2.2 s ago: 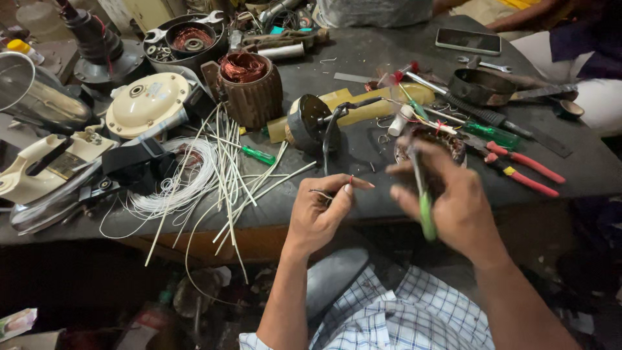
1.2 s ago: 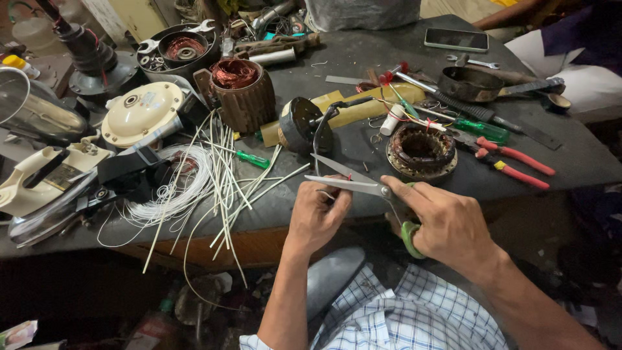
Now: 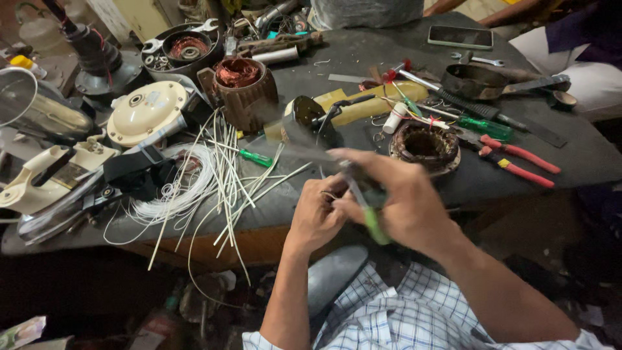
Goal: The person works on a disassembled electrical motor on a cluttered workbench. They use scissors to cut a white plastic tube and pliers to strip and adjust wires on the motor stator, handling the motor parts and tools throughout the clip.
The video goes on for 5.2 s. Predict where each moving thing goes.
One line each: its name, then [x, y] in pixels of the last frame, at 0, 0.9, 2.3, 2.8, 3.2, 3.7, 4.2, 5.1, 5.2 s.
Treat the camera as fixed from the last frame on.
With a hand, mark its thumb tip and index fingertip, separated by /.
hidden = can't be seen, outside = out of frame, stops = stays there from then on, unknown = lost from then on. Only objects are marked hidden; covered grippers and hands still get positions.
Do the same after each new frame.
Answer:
green-handled scissors: [350, 177] [405, 159] [387, 169] [350, 181] [349, 179] [342, 169] [341, 162] [328, 172] [329, 170]
black motor cable with coloured wire ends: [320, 163] [318, 163] [321, 148] stops
left hand: [351, 198]/[357, 184] [359, 201]/[358, 148] [316, 173]/[276, 127] [311, 174]/[274, 130] [306, 175]/[273, 129] [299, 172]/[262, 130] [298, 168]/[258, 132] [298, 169]/[254, 132] [295, 168]/[251, 131]
right hand: [341, 205]/[340, 153] [382, 196]/[382, 161] [382, 186]/[383, 150] [348, 213]/[347, 169] [352, 219]/[347, 170] [356, 181]/[339, 152] [359, 172]/[341, 143] [330, 197]/[324, 156] [341, 184]/[327, 152]

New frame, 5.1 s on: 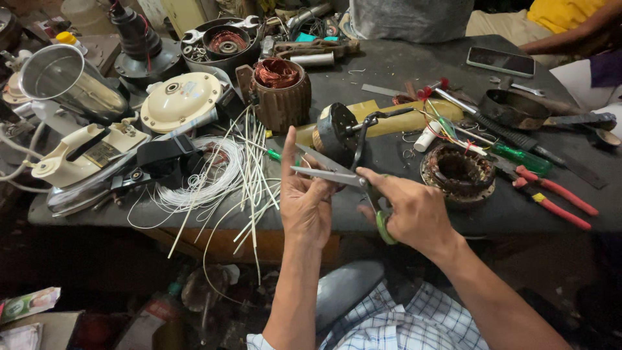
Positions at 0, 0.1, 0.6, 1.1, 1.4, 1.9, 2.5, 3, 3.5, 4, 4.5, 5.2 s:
green-handled scissors: [363, 182] [363, 180] [409, 160] [415, 182] [415, 186] [408, 184] [442, 176] [413, 163] [420, 159] [429, 155] [439, 150] [444, 211]
black motor cable with coloured wire ends: [358, 156] [358, 155] [357, 160] [359, 152] [363, 144] [364, 148] [364, 158] [352, 165] [347, 162] [341, 159] [336, 156] [348, 166]
left hand: [334, 176]/[292, 134] [332, 174]/[289, 131] [335, 179]/[293, 132] [323, 167]/[322, 131] [356, 179]/[365, 154] [375, 190]/[381, 184] [384, 195]/[394, 168] [380, 210]/[378, 152] unknown
right hand: [361, 207]/[361, 166] [374, 195]/[363, 162] [383, 189]/[403, 142] [393, 220]/[403, 172] [402, 235]/[411, 171] [426, 213]/[412, 167] [422, 208]/[432, 159] [390, 195]/[399, 154] unknown

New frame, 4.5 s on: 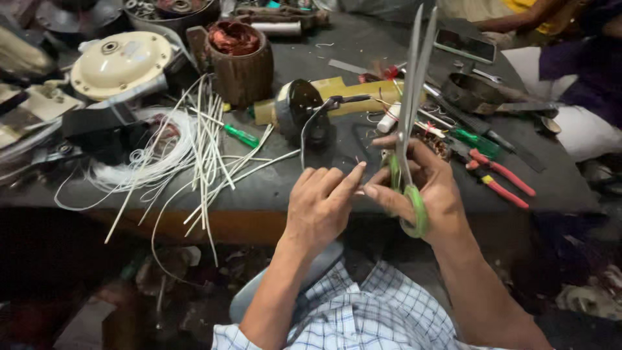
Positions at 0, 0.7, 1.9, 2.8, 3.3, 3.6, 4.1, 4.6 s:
green-handled scissors: [404, 146] [407, 206] [520, 151] [499, 126] stops
black motor cable with coloured wire ends: [303, 146] [317, 156] [328, 140] [332, 146] [321, 144] [321, 145] [315, 153] [318, 141]
round motor stator with windings: [428, 151] [428, 151] [428, 151] [428, 151] [432, 155] [432, 153] [439, 148] [443, 144]
left hand: [356, 190]/[365, 162] [369, 206]/[381, 178] [307, 172]/[321, 156] [302, 193]/[299, 168] [290, 173]/[275, 148] [300, 173]/[290, 145] [299, 180]/[291, 152] [302, 180]/[305, 161]
right hand: [372, 191]/[379, 142] [402, 235]/[406, 189] [485, 173]/[526, 127] [473, 169]/[479, 130] [418, 188]/[472, 126] [426, 191]/[458, 120] [437, 190]/[458, 121] [469, 187]/[490, 157]

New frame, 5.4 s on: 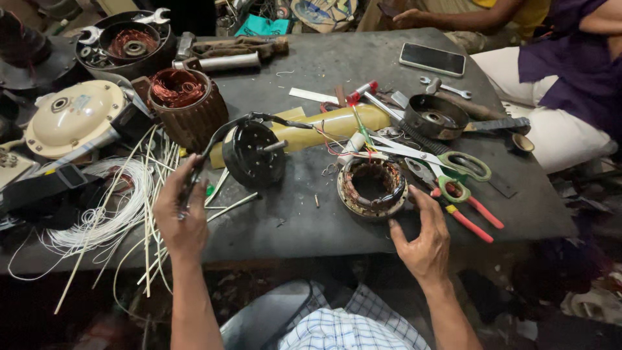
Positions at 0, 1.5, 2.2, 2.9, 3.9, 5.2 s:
black motor cable with coloured wire ends: [209, 146] [261, 181] [274, 191] stops
round motor stator with windings: [373, 187] [373, 187] [373, 177] [375, 176] [377, 177] [386, 174]
red-handled pliers: [445, 196] [445, 196] [445, 196] [445, 196] [460, 232] [393, 240]
left hand: [203, 178]/[194, 155] [314, 223]/[322, 189] [367, 197]/[364, 157] [366, 193]/[350, 150] [375, 199]/[367, 155] [384, 194]/[367, 152]
right hand: [393, 220]/[413, 187] [392, 209]/[395, 188] [373, 200]/[384, 189] [387, 198]/[398, 184] [472, 276]/[464, 270] [392, 288]/[395, 281]

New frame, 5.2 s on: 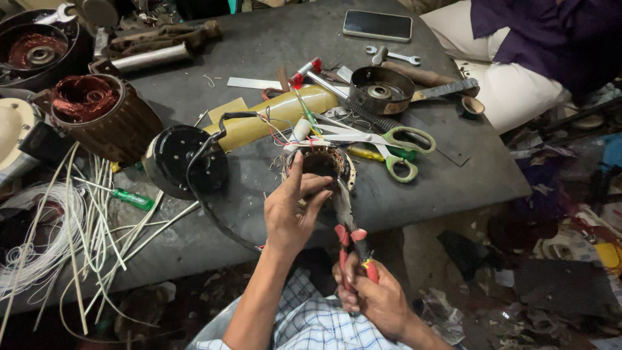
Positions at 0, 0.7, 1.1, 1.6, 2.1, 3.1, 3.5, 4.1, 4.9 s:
red-handled pliers: [351, 234] [351, 242] [354, 240] [413, 165] [379, 155] [378, 157] [384, 163] [395, 179] [367, 236]
left hand: [330, 191]/[301, 149] [329, 186]/[304, 132] [326, 195]/[311, 144] [323, 191]/[303, 143] [320, 194]/[296, 142] [324, 197]/[288, 138] [323, 191]/[306, 135] [321, 187]/[302, 134] [326, 188]/[311, 137]
right hand: [352, 286]/[355, 279] [360, 293]/[338, 266] [365, 290]/[347, 263] [449, 189]/[425, 167] [428, 143]/[389, 133] [422, 147]/[392, 132] [430, 153]/[404, 137] [443, 194]/[420, 165] [391, 287]/[369, 285]

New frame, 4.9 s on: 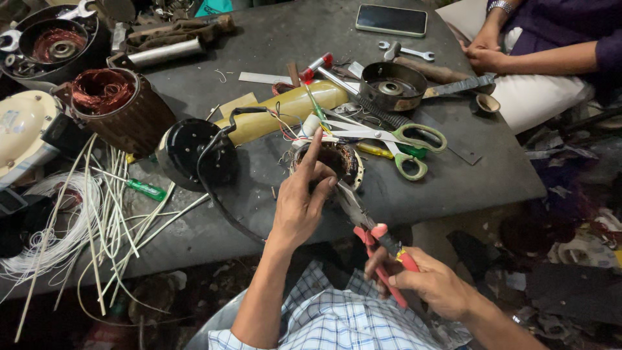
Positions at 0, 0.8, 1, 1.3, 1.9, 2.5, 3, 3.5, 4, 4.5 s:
red-handled pliers: [370, 231] [371, 237] [369, 240] [392, 245] [426, 175] [394, 135] [390, 132] [393, 128] [395, 132] [397, 137]
left hand: [331, 182]/[316, 131] [328, 171]/[315, 124] [326, 167]/[317, 123] [326, 164]/[319, 124] [332, 143]/[334, 100] [329, 147]/[318, 103] [328, 148]/[316, 103] [330, 148]/[318, 102] [331, 149]/[314, 101] [334, 150]/[311, 101]
right hand: [394, 283]/[371, 280] [390, 278]/[379, 271] [392, 283]/[373, 273] [419, 294]/[391, 277] [464, 205]/[443, 174] [438, 130]/[404, 120] [429, 125]/[406, 117] [434, 124]/[401, 112] [437, 133]/[414, 119] [436, 143]/[424, 124]

